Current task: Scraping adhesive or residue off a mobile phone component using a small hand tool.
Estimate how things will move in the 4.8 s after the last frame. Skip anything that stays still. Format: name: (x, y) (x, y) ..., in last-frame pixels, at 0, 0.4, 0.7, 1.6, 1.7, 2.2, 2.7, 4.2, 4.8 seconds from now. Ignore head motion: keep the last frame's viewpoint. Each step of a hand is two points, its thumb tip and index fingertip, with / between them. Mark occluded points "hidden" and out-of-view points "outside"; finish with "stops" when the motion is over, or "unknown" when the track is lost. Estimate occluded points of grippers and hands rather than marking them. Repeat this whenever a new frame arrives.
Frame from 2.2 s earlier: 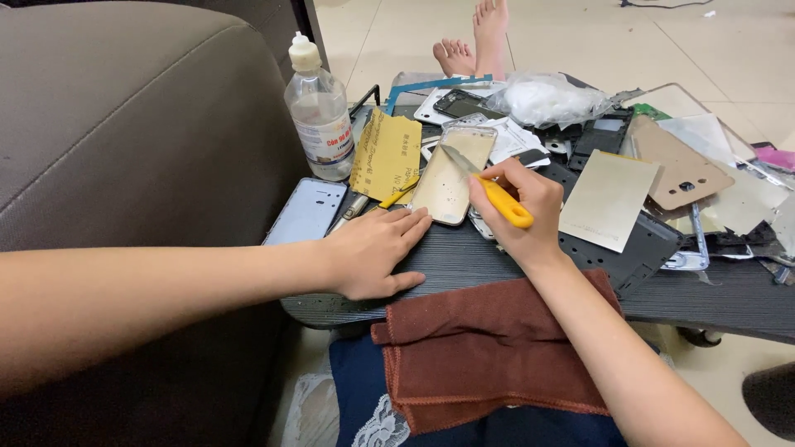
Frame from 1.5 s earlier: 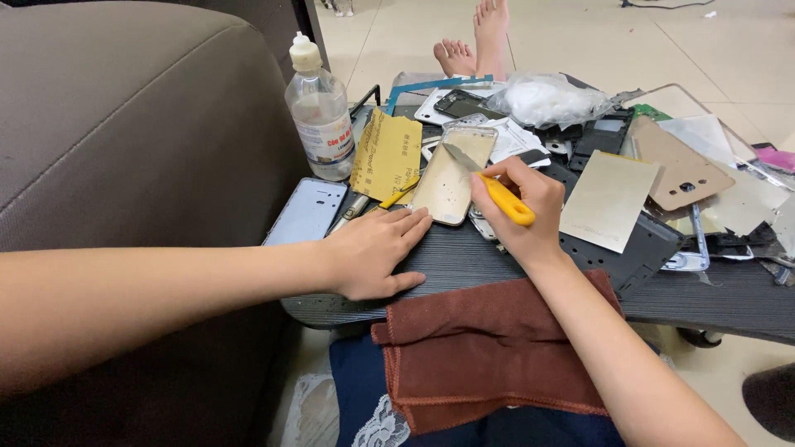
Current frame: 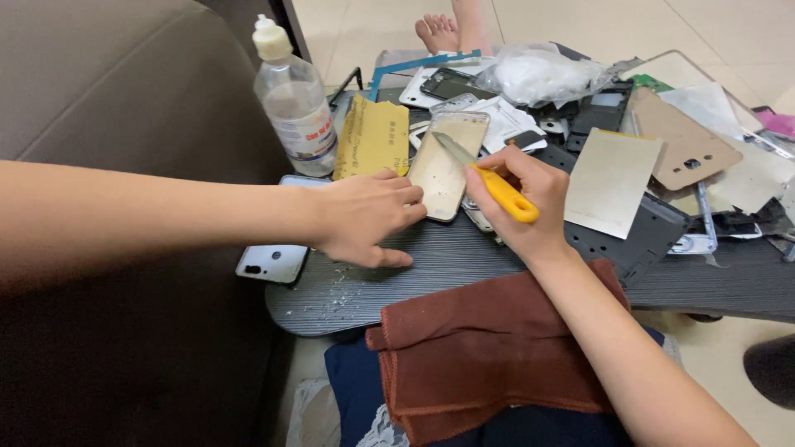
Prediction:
left hand: (407, 259)/(408, 214) (425, 268)/(419, 221) (427, 268)/(417, 223) (354, 290)/(364, 249) (353, 290)/(360, 249) (389, 281)/(394, 240) (428, 284)/(445, 225) (420, 253)/(435, 204) (395, 282)/(410, 228)
right hand: (470, 168)/(480, 167) (475, 176)/(484, 173) (473, 178)/(482, 173) (476, 178)/(485, 172) (477, 178)/(485, 172) (478, 174)/(487, 172) (471, 185)/(480, 176) (475, 178)/(484, 175) (476, 179)/(484, 173)

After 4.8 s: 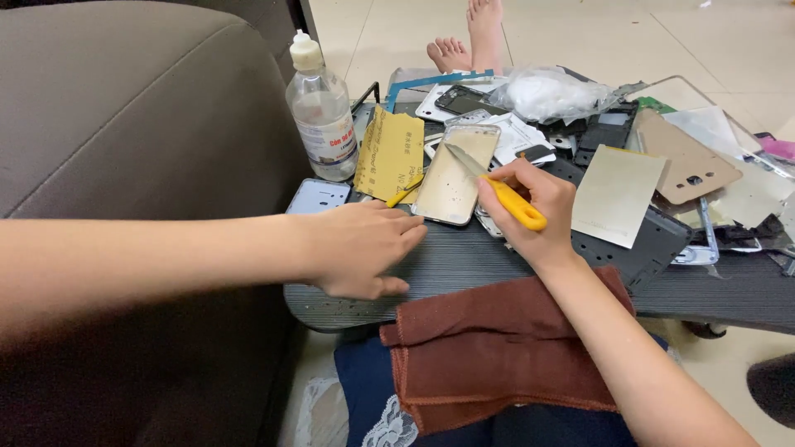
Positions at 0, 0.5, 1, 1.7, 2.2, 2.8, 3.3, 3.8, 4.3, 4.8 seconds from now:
left hand: (403, 285)/(416, 231) (435, 277)/(443, 219) (437, 283)/(443, 219) (417, 262)/(406, 220) (424, 272)/(427, 223) (391, 286)/(392, 236) (400, 277)/(399, 230) (422, 272)/(427, 216) (428, 280)/(432, 221) (426, 284)/(432, 219)

